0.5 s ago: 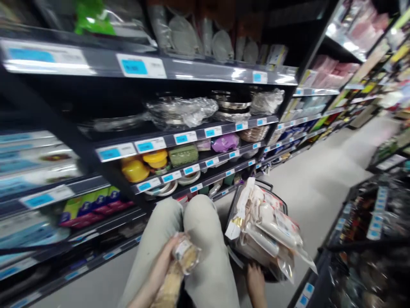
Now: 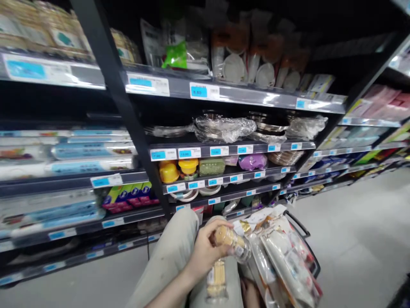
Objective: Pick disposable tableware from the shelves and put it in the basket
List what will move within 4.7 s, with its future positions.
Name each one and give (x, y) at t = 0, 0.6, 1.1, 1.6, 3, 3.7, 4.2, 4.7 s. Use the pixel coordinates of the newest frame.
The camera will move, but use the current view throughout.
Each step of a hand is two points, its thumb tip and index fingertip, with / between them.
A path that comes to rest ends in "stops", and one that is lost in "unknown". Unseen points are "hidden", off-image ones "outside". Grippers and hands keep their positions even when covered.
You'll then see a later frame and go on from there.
clear toothpick jar: (232, 242) (222, 256) (208, 246) (229, 251) hidden (230, 264) (226, 247) (226, 246)
clear toothpick jar: (217, 279) (210, 276) (181, 243) (178, 231) stops
left hand: (236, 249)/(231, 230) (230, 232)/(219, 243) (189, 213)/(192, 223) (186, 217)/(191, 219) stops

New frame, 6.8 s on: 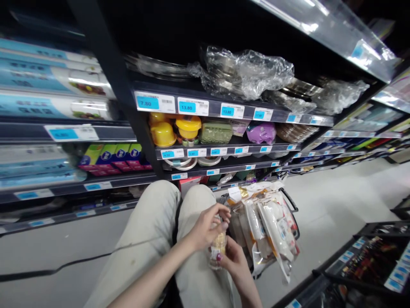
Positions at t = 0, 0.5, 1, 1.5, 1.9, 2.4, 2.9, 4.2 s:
clear toothpick jar: (217, 246) (229, 237) (230, 231) (225, 231) (229, 222) (252, 226) (234, 217) hidden
left hand: (230, 225)/(230, 214) (223, 207)/(234, 221) (228, 221)/(235, 223) (220, 225)/(231, 242) (227, 214)/(236, 225) (218, 210)/(216, 198) (206, 202)/(202, 188) (206, 202)/(202, 188)
right hand: (216, 254)/(211, 245) (227, 244)/(230, 228) (237, 234)/(234, 219) (235, 223)/(231, 211) (240, 228)/(238, 211) (246, 224)/(248, 216) (232, 220)/(231, 218) (231, 231)/(226, 225)

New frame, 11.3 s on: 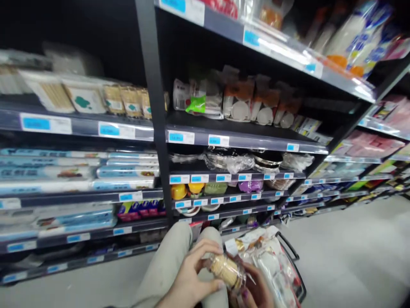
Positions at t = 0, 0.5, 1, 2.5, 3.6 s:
clear toothpick jar: (227, 272) (227, 282) (232, 280) (232, 277) (230, 292)
left hand: (225, 287)/(223, 258) outside/(239, 267) (236, 306)/(235, 268) (236, 290)/(229, 256) (176, 267)/(174, 248)

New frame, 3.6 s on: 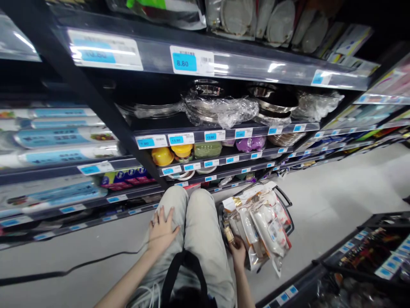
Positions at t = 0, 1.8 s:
right hand: (232, 242)/(234, 238) (264, 196)/(270, 192)

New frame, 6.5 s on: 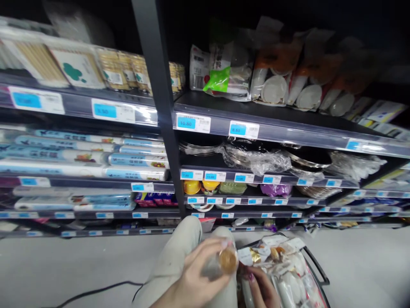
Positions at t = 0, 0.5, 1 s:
clear toothpick jar: (224, 260) (225, 267) (227, 270)
left hand: (225, 275)/(223, 252) (227, 244)/(234, 252) (234, 282)/(232, 254)

